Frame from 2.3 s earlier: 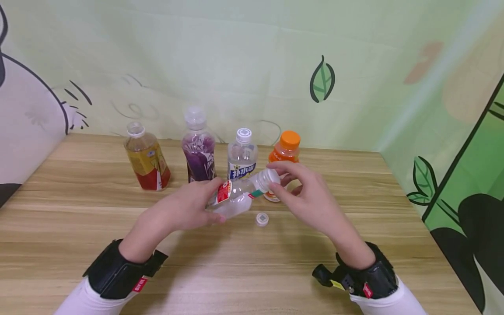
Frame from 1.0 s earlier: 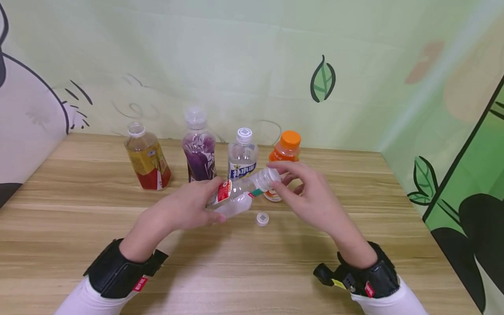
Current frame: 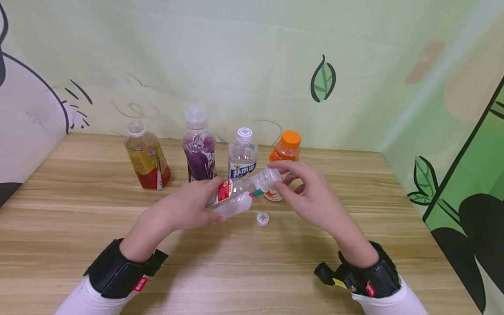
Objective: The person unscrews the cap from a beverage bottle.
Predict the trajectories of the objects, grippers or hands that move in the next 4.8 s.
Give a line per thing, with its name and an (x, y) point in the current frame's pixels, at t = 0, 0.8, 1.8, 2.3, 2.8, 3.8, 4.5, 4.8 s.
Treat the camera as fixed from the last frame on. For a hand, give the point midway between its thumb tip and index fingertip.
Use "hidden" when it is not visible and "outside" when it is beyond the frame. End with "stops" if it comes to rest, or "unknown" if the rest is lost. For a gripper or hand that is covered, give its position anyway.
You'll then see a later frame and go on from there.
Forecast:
plain white bottle cap: (274, 177) (274, 177) (274, 178) (274, 177) (274, 177) (275, 177) (280, 176) (279, 186)
right hand: (267, 175) (268, 174) (264, 176) (266, 176) (265, 176) (265, 175) (272, 176) (272, 186)

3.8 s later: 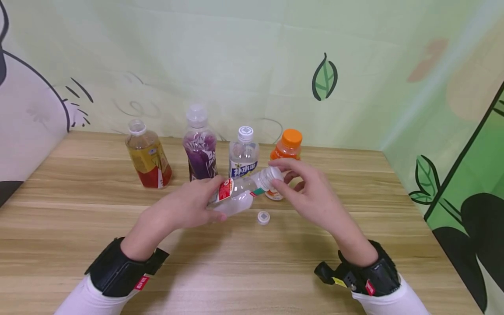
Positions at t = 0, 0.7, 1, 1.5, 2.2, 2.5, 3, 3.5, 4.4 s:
clear bottle with red and green labels: (234, 193) (232, 187) (231, 186) (234, 184) (236, 183) (237, 183) (241, 184) (244, 183) (254, 185)
plain white bottle cap: (276, 176) (281, 175) (280, 185) (286, 204) (282, 214) stops
left hand: (226, 195) (221, 192) (221, 190) (224, 191) (227, 191) (228, 192) (230, 192) (236, 192) (242, 190)
right hand: (266, 174) (273, 175) (273, 185) (279, 202) (279, 212) (278, 212) (273, 213) (254, 191) (257, 180)

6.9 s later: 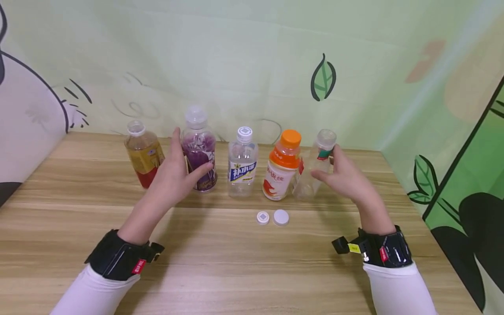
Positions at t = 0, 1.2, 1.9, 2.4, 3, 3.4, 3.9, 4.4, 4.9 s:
bottle with purple label: (200, 157) (201, 165) (211, 172) (224, 191) (229, 199) (229, 198) stops
translucent domed bottle cap: (196, 116) (209, 122) (240, 149) (264, 179) (270, 187) (270, 186) (272, 183) stops
left hand: (196, 147) (202, 151) (216, 169) (230, 187) (236, 194) (236, 192) (225, 197) stops
right hand: (309, 157) (317, 143) (303, 148) (262, 177) (255, 187) (257, 184) (258, 180) stops

